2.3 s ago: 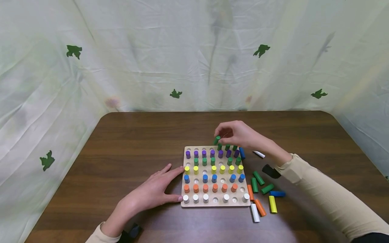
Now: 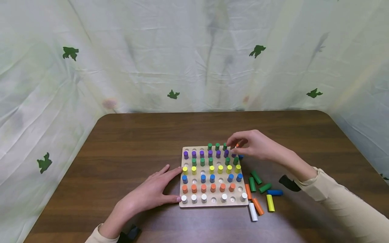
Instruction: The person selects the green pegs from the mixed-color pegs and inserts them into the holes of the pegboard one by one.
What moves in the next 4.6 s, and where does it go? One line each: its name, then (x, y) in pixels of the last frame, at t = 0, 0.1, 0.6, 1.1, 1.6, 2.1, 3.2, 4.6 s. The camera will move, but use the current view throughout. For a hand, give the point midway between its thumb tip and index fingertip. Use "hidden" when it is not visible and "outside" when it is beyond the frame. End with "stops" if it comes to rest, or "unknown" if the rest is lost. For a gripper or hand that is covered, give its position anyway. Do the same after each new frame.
green peg: (256, 177) (256, 177) (256, 177) (256, 177) (256, 178) (254, 175) (252, 166) (234, 153)
right hand: (224, 149) (227, 151) (240, 162) (246, 175) (249, 179) (247, 177) (245, 168) (227, 154)

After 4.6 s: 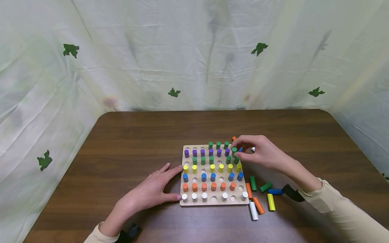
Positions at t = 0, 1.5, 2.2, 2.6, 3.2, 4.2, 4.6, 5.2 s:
green peg: (235, 152) (209, 141) (203, 144) stops
right hand: (228, 153) (204, 142) (198, 145) (197, 146) (198, 144) (215, 144) (229, 150) (242, 167)

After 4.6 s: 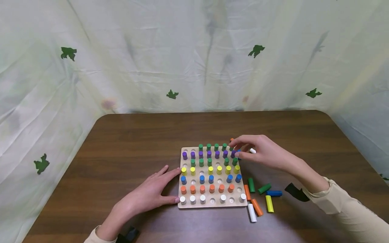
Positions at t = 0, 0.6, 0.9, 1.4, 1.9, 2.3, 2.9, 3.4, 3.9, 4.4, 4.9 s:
green peg: (252, 185) (252, 185) (252, 185) (252, 185) (252, 185) (252, 184) (252, 174) (252, 164) (244, 159) (233, 153) (221, 144)
right hand: (227, 152) (240, 168) (243, 175) (245, 183) (244, 185) (244, 184) (244, 176) (244, 167) (237, 159) (227, 154) (214, 144)

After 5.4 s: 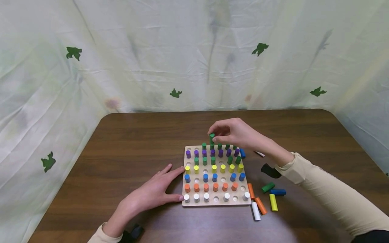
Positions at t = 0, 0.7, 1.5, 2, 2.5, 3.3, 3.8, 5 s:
green peg: (212, 138) (201, 136) (197, 144) stops
right hand: (205, 138) (194, 135) (192, 145) (191, 147) (196, 141) (215, 149) (232, 159) (256, 185)

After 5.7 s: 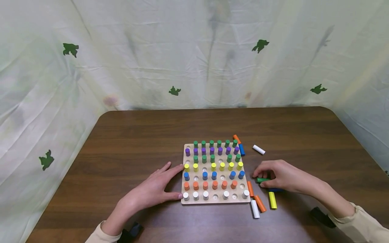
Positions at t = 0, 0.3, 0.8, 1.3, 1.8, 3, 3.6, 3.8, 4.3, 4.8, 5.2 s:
green peg: (263, 180) (257, 172) (249, 162) (239, 159) (229, 151) (199, 138) (190, 139) (189, 141) (188, 144) stops
right hand: (251, 182) (246, 174) (240, 164) (232, 160) (222, 152) (193, 138) (184, 139) (184, 141) (183, 144) (182, 145) (183, 140)

